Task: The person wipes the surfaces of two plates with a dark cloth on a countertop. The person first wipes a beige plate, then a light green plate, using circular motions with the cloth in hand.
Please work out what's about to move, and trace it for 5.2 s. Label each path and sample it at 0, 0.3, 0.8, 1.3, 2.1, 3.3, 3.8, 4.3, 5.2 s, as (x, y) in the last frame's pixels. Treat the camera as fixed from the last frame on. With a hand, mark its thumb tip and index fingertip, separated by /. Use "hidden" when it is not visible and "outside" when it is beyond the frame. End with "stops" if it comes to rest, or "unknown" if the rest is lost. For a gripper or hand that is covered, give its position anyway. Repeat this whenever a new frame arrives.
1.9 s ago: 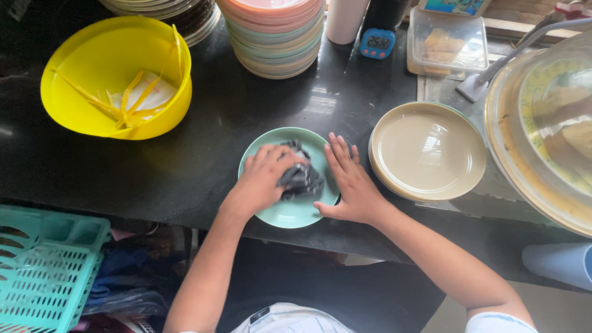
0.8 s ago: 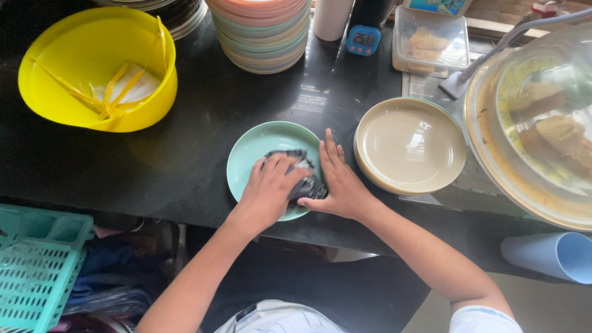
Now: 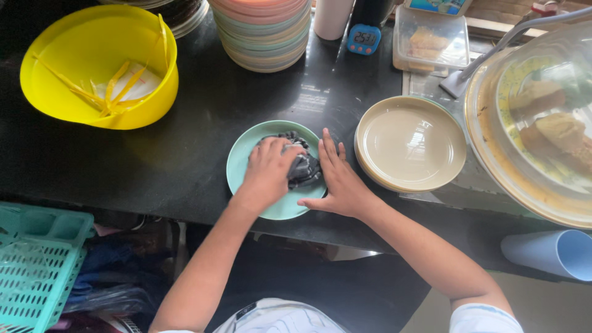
light green plate: (278, 170) (276, 169) (277, 168) (279, 167) (276, 170) (277, 171) (286, 182) (290, 175) (284, 191)
dark checkered cloth: (296, 164) (283, 165) (283, 165) (285, 158) (283, 178) (294, 177) (301, 169) (284, 189) (237, 215)
left hand: (281, 176)/(301, 153) (268, 183)/(290, 157) (266, 181)/(288, 159) (271, 174)/(292, 152) (266, 192)/(290, 173) (283, 200)/(301, 171) (283, 193)/(307, 166) (271, 208)/(289, 173) (251, 238)/(253, 160)
right hand: (301, 206)/(323, 140) (301, 205)/(324, 140) (301, 204)/(324, 139) (302, 205)/(325, 139) (301, 205)/(323, 140) (302, 203)/(322, 136) (332, 173)/(329, 131) (336, 192)/(355, 157) (264, 253)/(266, 254)

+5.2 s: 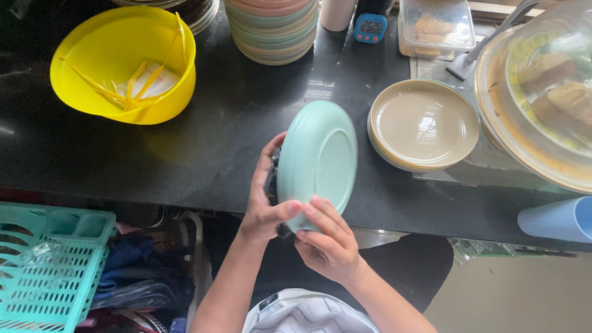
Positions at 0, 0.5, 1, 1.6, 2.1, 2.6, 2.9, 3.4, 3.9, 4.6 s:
light green plate: (317, 165) (327, 155) (312, 146) (306, 152) (307, 152) (307, 150) (310, 147) (311, 147) (310, 149) (310, 153)
dark checkered cloth: (275, 188) (249, 145) (252, 161) (306, 153) (294, 156) (309, 147) (298, 154) (326, 128) (316, 142) (328, 132)
left hand: (293, 205)/(285, 138) (268, 162)/(247, 130) (243, 150)/(238, 135) (279, 137)/(314, 131) (311, 199)/(277, 129) (307, 198)/(284, 135) (300, 196)/(283, 120) (301, 193)/(283, 118) (300, 198)/(290, 127) (306, 200)/(285, 133)
right hand: (298, 229)/(303, 226) (355, 161)/(367, 135) (330, 140)/(355, 115) (295, 184)/(291, 140) (304, 167)/(289, 140) (307, 174)/(295, 136) (311, 186)/(288, 141) (310, 162)/(308, 117) (300, 167)/(305, 124) (310, 152)/(318, 114)

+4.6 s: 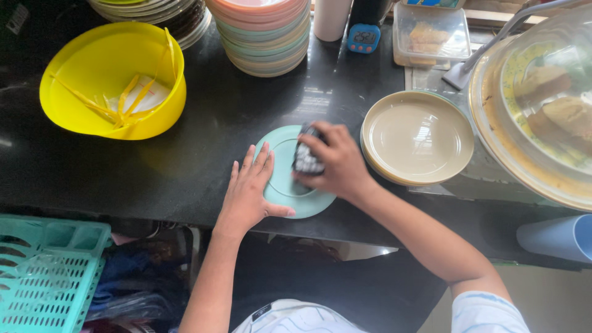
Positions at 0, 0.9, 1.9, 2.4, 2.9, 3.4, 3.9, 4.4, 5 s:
dark checkered cloth: (311, 154) (307, 152) (312, 147) (304, 151) (302, 153) (293, 171) (296, 165) (302, 156) (307, 144)
left hand: (292, 219)/(271, 151) (292, 222)/(274, 154) (294, 218)/(276, 157) (294, 220)/(275, 157) (284, 201)/(275, 159) (268, 179)/(267, 181) (278, 188)/(275, 159) stops
right hand: (294, 174)/(300, 137) (304, 181)/(293, 139) (311, 172)/(299, 131) (306, 177)/(293, 137) (305, 180)/(292, 140) (298, 196)/(281, 160) (302, 191)/(286, 155) (307, 179)/(292, 142) (314, 175)/(296, 137)

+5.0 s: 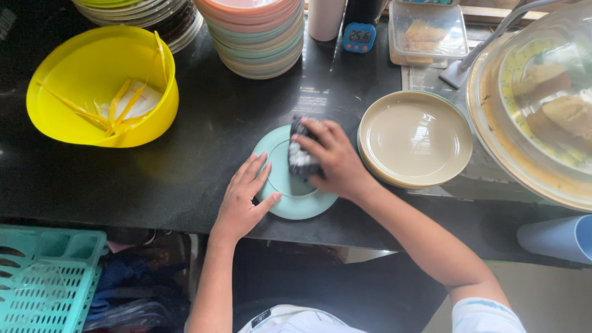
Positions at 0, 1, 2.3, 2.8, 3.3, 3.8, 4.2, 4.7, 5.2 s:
dark checkered cloth: (304, 149) (290, 170) (286, 178) (272, 169) (291, 130) (295, 177) (308, 190) (302, 147) (298, 149)
left hand: (278, 196)/(270, 165) (295, 208)/(274, 163) (301, 212)/(262, 144) (298, 205)/(234, 140) (299, 207)/(237, 139) (294, 206)/(264, 144) (289, 205)/(282, 165) (267, 176)/(263, 150) (267, 175)/(259, 146)
right hand: (312, 180)/(292, 142) (304, 192)/(280, 160) (305, 200)/(281, 162) (282, 180)/(262, 142) (285, 152)/(287, 114) (310, 197)/(295, 161) (314, 211)/(304, 178) (305, 176)/(292, 140) (302, 173)/(292, 140)

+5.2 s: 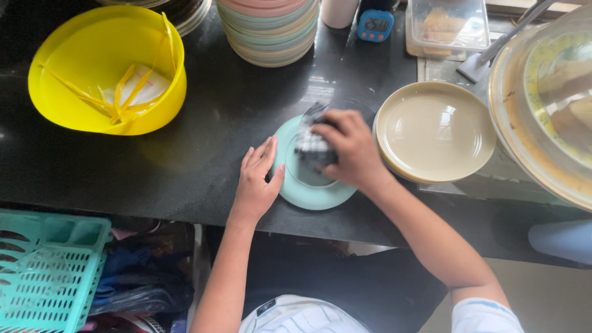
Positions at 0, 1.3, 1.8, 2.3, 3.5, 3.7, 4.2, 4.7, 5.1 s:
dark checkered cloth: (316, 141) (298, 166) (318, 142) (316, 143) (320, 150) (317, 161) (319, 158) (315, 160) (314, 163)
left hand: (282, 166)/(274, 137) (286, 169)/(274, 138) (283, 167)/(273, 138) (285, 167)/(273, 137) (286, 168)/(274, 137) (287, 167)/(274, 136) (287, 167)/(289, 148) (289, 173)/(294, 162) (299, 180)/(296, 169)
right hand: (319, 166)/(311, 131) (317, 186)/(301, 131) (342, 168)/(313, 123) (331, 171)/(311, 133) (326, 157)/(313, 135) (311, 176)/(314, 158) (314, 171)/(316, 152) (311, 172)/(313, 150) (311, 180)/(309, 158)

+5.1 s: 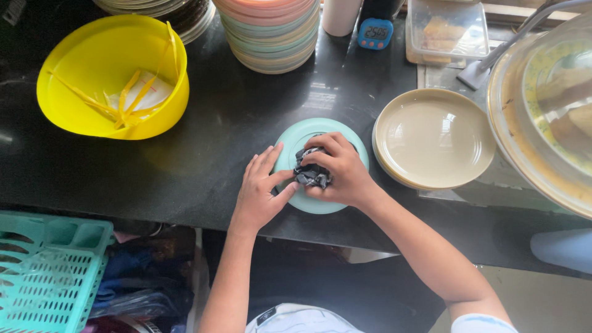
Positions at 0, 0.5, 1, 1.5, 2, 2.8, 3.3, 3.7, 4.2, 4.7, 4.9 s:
dark checkered cloth: (314, 169) (312, 170) (313, 166) (309, 178) (313, 176) (311, 170) (327, 153) (322, 159) (329, 150) (328, 152) (304, 179)
left hand: (299, 186)/(296, 175) (295, 185)/(294, 175) (297, 185)/(296, 173) (295, 187)/(286, 153) (309, 205)/(292, 156) (313, 207)/(289, 169) (289, 177)/(287, 168) (285, 176)/(285, 164) stops
right hand: (311, 186)/(309, 165) (309, 190)/(304, 168) (310, 182)/(309, 160) (309, 194)/(302, 173) (308, 189)/(305, 166) (309, 182)/(307, 161) (317, 164)/(320, 145) (315, 171)/(317, 151) (321, 165)/(321, 143) (320, 168)/(319, 145) (306, 199)/(299, 177)

